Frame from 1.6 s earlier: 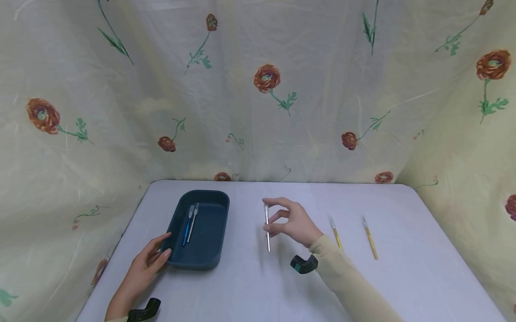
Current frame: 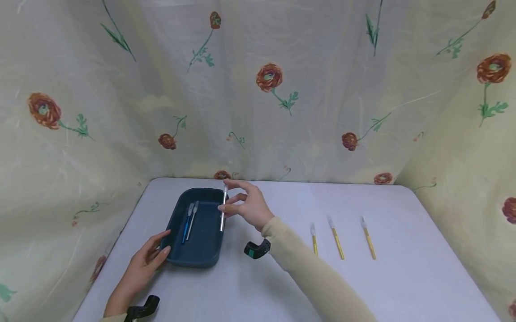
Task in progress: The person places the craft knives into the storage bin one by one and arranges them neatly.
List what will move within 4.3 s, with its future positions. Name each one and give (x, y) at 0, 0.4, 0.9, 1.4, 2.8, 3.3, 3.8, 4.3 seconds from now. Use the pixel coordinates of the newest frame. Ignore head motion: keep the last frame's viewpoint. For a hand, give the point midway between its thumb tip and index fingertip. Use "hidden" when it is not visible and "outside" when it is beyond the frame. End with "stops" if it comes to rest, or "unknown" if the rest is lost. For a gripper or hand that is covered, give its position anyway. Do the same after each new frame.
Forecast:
silver craft knife: (223, 209) (213, 209) (206, 210) (199, 215) (191, 221) (189, 222) (188, 224) (191, 226)
right hand: (230, 192) (221, 192) (214, 195) (208, 200) (201, 206) stops

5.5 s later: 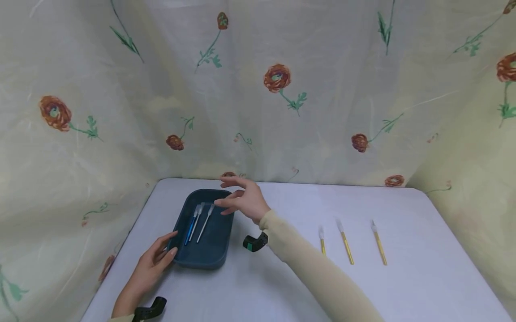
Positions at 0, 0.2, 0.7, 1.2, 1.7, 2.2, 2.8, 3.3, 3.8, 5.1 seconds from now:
right hand: (227, 188) (240, 187) (273, 192) (298, 199) (310, 211) (319, 220) (323, 227) (321, 229) (320, 232) (319, 235)

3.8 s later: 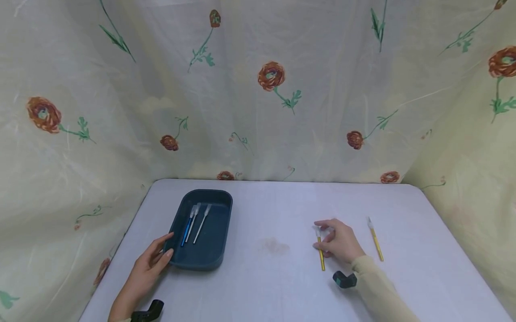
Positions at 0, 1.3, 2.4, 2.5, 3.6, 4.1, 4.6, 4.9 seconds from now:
gold craft knife: (320, 249) (318, 251) (319, 253) (319, 253) (318, 254) (316, 261) (307, 270) (296, 268)
right hand: (317, 230) (315, 233) (318, 230) (318, 230) (314, 227) (311, 225) (304, 221) (301, 218)

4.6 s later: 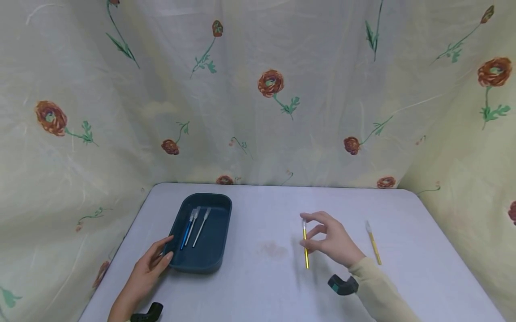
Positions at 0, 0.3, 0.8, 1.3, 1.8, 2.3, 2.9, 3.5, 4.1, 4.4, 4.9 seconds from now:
gold craft knife: (306, 244) (301, 240) (286, 234) (270, 233) (253, 231) (237, 228) (218, 220) (204, 218) (200, 221) (197, 222) (192, 225)
right hand: (303, 224) (300, 221) (286, 214) (270, 213) (254, 212) (240, 209) (223, 203) (212, 201) (208, 204) (206, 206) (202, 209)

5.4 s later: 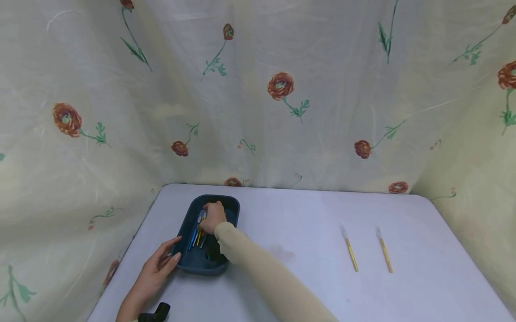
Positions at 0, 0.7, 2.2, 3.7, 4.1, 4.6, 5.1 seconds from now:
right hand: (210, 214) (209, 215) (206, 202) (258, 215) (288, 211) (320, 217) (343, 223)

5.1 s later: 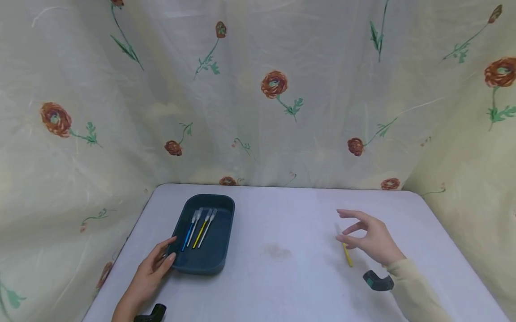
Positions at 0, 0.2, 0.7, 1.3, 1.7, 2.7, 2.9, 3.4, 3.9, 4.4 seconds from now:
right hand: (337, 220) (340, 221) (342, 225) (340, 230) (340, 231) (337, 233) (337, 233) (338, 233) stops

